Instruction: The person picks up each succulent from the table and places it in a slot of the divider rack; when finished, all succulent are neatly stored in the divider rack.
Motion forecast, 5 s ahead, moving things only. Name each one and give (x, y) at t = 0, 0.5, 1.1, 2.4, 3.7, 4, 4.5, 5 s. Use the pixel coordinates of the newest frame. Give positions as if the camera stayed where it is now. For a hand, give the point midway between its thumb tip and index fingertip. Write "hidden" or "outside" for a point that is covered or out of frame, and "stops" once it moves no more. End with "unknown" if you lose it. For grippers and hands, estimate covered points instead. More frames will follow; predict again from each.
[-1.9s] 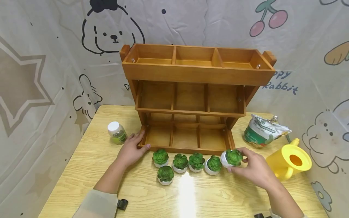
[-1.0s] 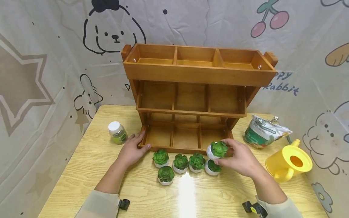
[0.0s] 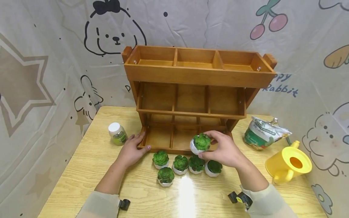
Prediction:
green succulent in white pot: (201, 144) (192, 139) (183, 132) (168, 111) (160, 100) stops
right hand: (200, 145) (192, 140) (184, 134) (169, 114) (163, 100) (162, 101) stops

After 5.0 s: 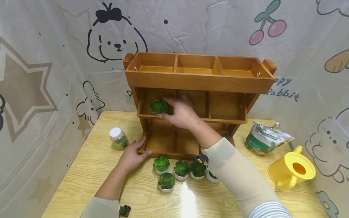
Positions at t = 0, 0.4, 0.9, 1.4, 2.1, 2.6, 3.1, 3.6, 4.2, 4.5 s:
green succulent in white pot: (212, 176) (212, 176) (212, 176) (212, 176) (212, 176) (212, 176) (212, 176) (212, 176) (217, 172) (217, 171)
right hand: (161, 106) (164, 107) (172, 111) (182, 114) (193, 125) (199, 134) (204, 146) (207, 157) (209, 165) (210, 168)

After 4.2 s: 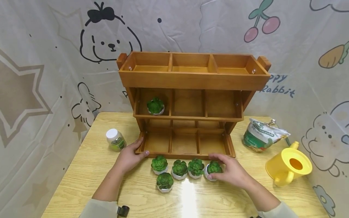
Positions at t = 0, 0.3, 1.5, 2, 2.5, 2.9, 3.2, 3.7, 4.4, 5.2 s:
green succulent in white pot: (213, 171) (214, 170) (214, 169) (215, 165) (215, 158) (215, 155) (214, 150) (208, 141) (201, 128) (192, 111)
right hand: (207, 164) (207, 167) (210, 169) (210, 164) (211, 158) (211, 154) (209, 150) (204, 141) (196, 128) (189, 111)

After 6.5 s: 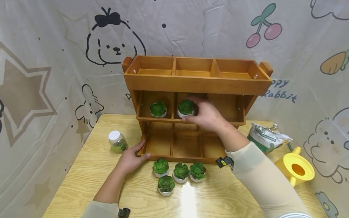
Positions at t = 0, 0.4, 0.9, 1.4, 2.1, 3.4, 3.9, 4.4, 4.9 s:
right hand: (183, 110) (182, 110) (184, 110) (188, 109) (196, 116) (204, 135) (205, 141) (205, 148) (203, 155)

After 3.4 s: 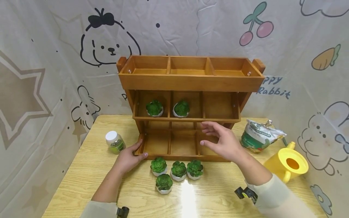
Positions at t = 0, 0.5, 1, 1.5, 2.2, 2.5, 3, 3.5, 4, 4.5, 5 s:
right hand: (200, 133) (201, 139) (201, 146) (200, 153) (196, 162) (196, 165) (194, 167) (193, 168) (194, 169) (195, 168) (197, 166)

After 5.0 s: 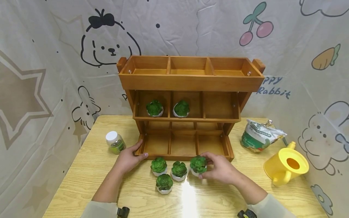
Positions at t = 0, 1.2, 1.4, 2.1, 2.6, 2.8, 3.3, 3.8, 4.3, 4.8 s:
green succulent in white pot: (198, 166) (205, 153) (206, 151) (212, 138) (217, 129) (218, 125) (221, 114) (222, 109) (220, 108) (216, 109)
right hand: (198, 166) (205, 153) (206, 151) (212, 139) (217, 130) (219, 127) (221, 116) (223, 110) (220, 109) (218, 110)

